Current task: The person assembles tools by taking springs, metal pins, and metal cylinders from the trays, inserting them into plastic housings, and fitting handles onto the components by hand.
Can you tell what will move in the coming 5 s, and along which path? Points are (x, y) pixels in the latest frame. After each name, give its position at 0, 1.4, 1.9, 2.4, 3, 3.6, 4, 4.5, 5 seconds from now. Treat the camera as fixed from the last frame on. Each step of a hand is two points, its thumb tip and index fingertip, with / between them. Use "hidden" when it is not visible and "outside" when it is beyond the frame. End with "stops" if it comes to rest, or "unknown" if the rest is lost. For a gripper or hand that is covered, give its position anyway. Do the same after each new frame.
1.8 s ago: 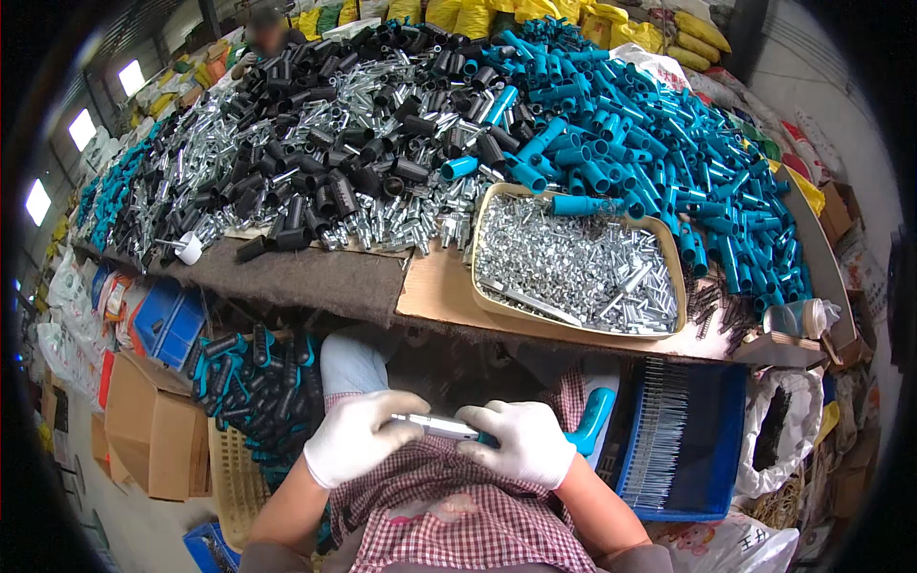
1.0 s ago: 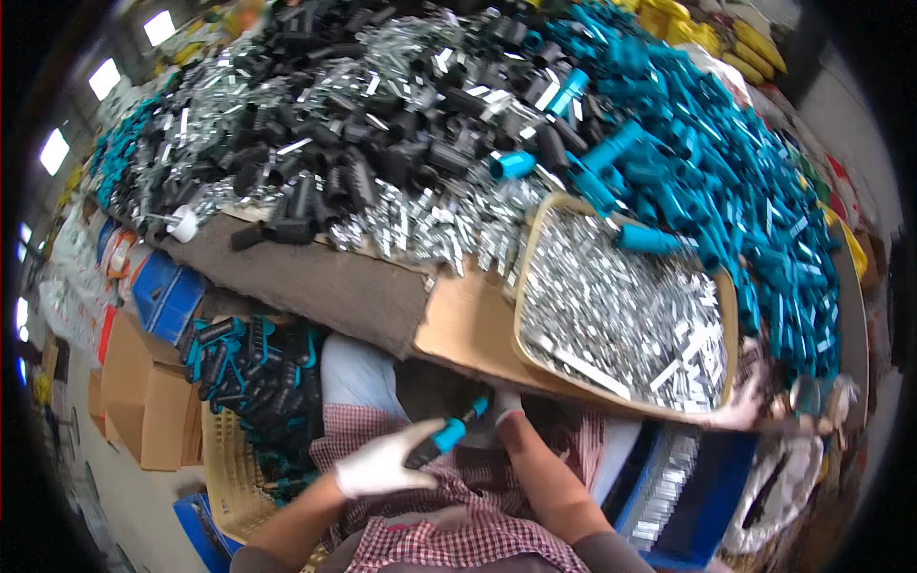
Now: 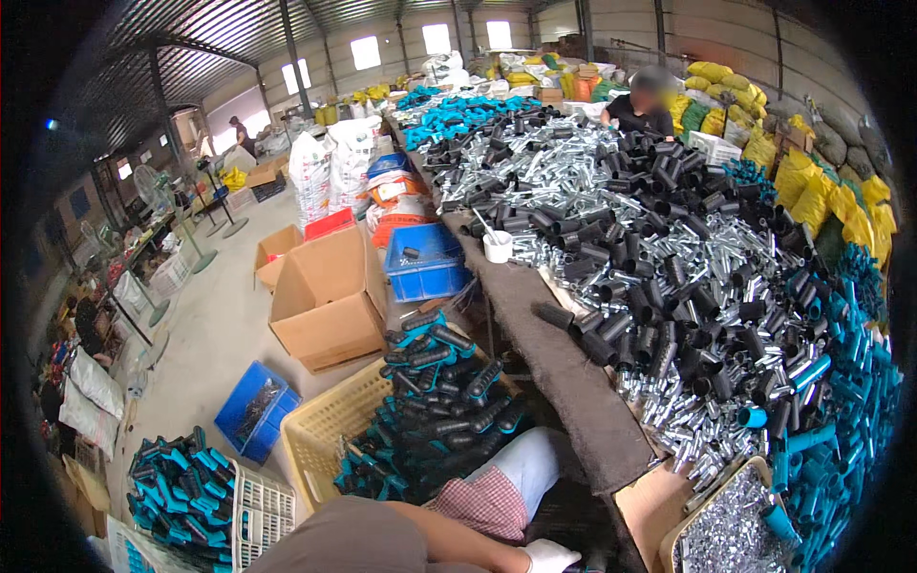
black and teal assembled tool: (576, 569) (561, 550) (356, 402) hidden hidden hidden hidden hidden hidden
left hand: outside/(575, 562) (543, 565)/(567, 540) (349, 421)/(347, 407) (483, 507)/(478, 494) (663, 462)/(674, 446) (780, 339)/(774, 325) (757, 354)/(765, 344) (740, 356)/(737, 351) (755, 350)/(759, 338)
right hand: (541, 528)/(549, 523) outside/(610, 562) outside/(586, 570) outside (790, 407)/(787, 404) (771, 406)/(776, 389) (770, 411)/(767, 394) (793, 422)/(791, 403) outside/(730, 560)

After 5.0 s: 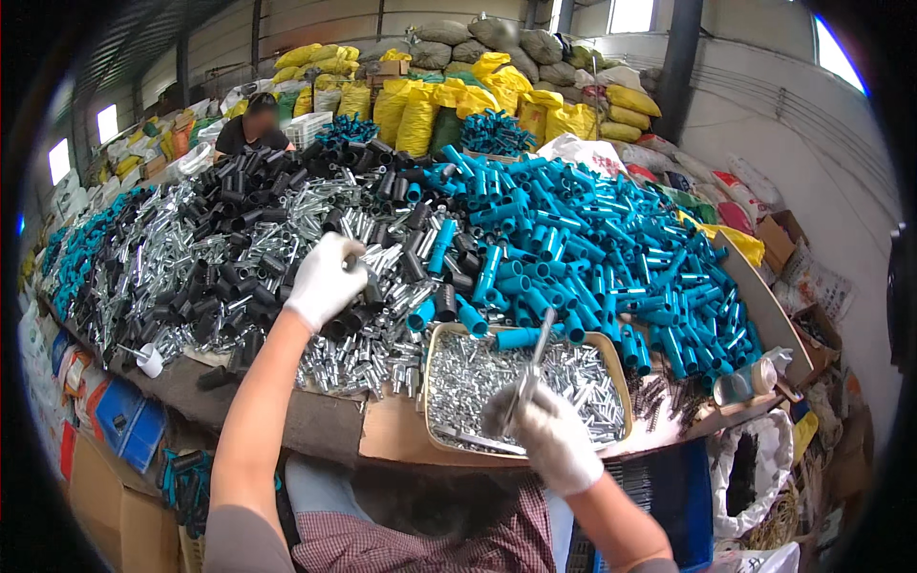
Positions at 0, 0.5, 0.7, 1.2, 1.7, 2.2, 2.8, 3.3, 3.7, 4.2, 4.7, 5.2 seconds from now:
long metal cylinder with rod: (532, 372) (493, 494) (453, 519) (433, 523) (430, 542) (434, 547) (419, 544) (449, 426) (459, 375) (450, 402) (448, 361) (449, 355)
short metal insert: (352, 259) (390, 467) (426, 523) hidden hidden hidden hidden hidden hidden hidden hidden hidden
tangled bunch of springs: hidden hidden hidden hidden hidden (533, 333) (541, 348) (527, 368) (517, 350) (504, 340) (495, 340) (495, 346)
left hand: (359, 268)/(359, 256) (407, 483)/(398, 461) (444, 537)/(433, 519) (444, 541)/(431, 515) (450, 563)/(443, 537) (451, 565)/(447, 539) (446, 554)/(437, 526) (481, 438)/(464, 394) (494, 348)/(486, 340) (469, 333)/(474, 343) (482, 357)/(470, 336) (483, 365)/(472, 350)
right hand: (515, 404)/(494, 400) (465, 504)/(463, 485) (446, 530)/(446, 515) (444, 538)/(443, 516) (546, 327)/(549, 319) (544, 332)/(546, 327) (545, 348)/(550, 342) (548, 358)/(533, 349) (560, 344)/(518, 335) (528, 353)/(534, 325) (512, 365)/(506, 343) (523, 338)/(507, 324)

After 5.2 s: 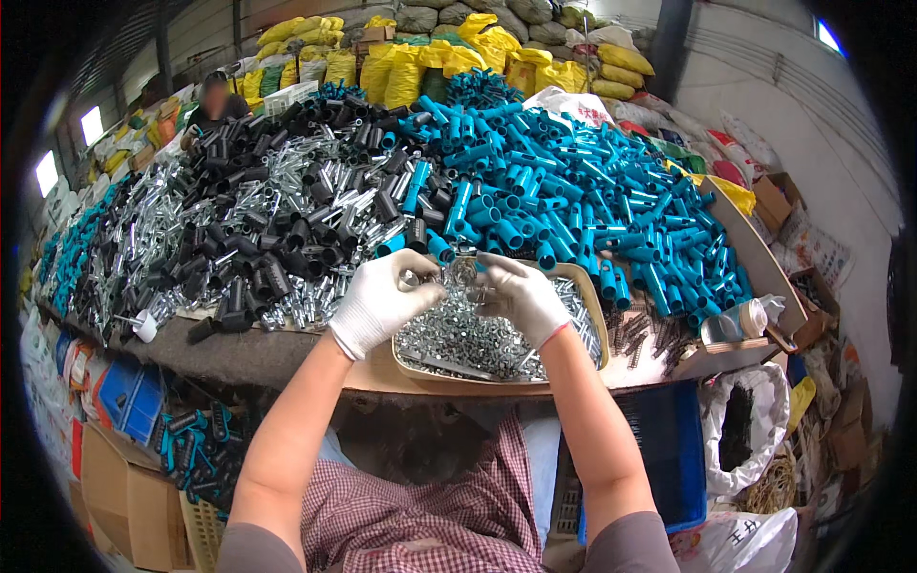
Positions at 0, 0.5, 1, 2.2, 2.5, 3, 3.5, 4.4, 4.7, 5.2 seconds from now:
long metal cylinder with rod: (410, 279) (417, 250) (424, 262) (408, 281) (401, 297) (384, 365) (413, 335) (365, 361) (396, 291) (393, 399)
tangled bunch of springs: (460, 274) (447, 259) (464, 258) (463, 281) (450, 304) (473, 300) (455, 321) (493, 286) (492, 295) (441, 382)
left hand: (443, 287)/(434, 275) (438, 265)/(429, 258) (447, 269)/(434, 260) (439, 299)/(431, 279) (433, 313)/(424, 287) (417, 310)/(419, 300) (432, 336)/(430, 303) (404, 303)/(414, 302) (412, 295)/(400, 280) (424, 404)/(417, 374)
right hand: (489, 266)/(477, 257) (455, 294)/(450, 271) (483, 268)/(469, 268) (483, 300)/(480, 267) (448, 315)/(445, 269) (456, 316)/(461, 272) (455, 334)/(453, 292) (494, 290)/(490, 261) (495, 297)/(492, 275) (458, 403)/(449, 376)

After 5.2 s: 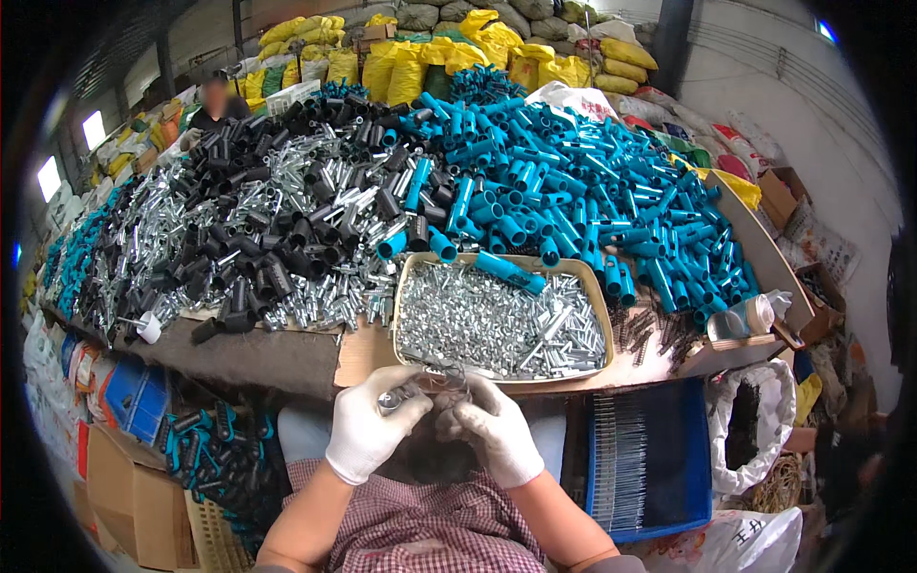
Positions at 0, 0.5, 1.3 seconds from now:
long metal cylinder with rod: (394, 398) (371, 399) (405, 449)
left hand: (425, 403)/(418, 373) (398, 402)/(387, 378) (347, 402)/(364, 382)
right hand: (460, 403)/(451, 375) (502, 344)/(512, 323) (458, 462)/(435, 452)

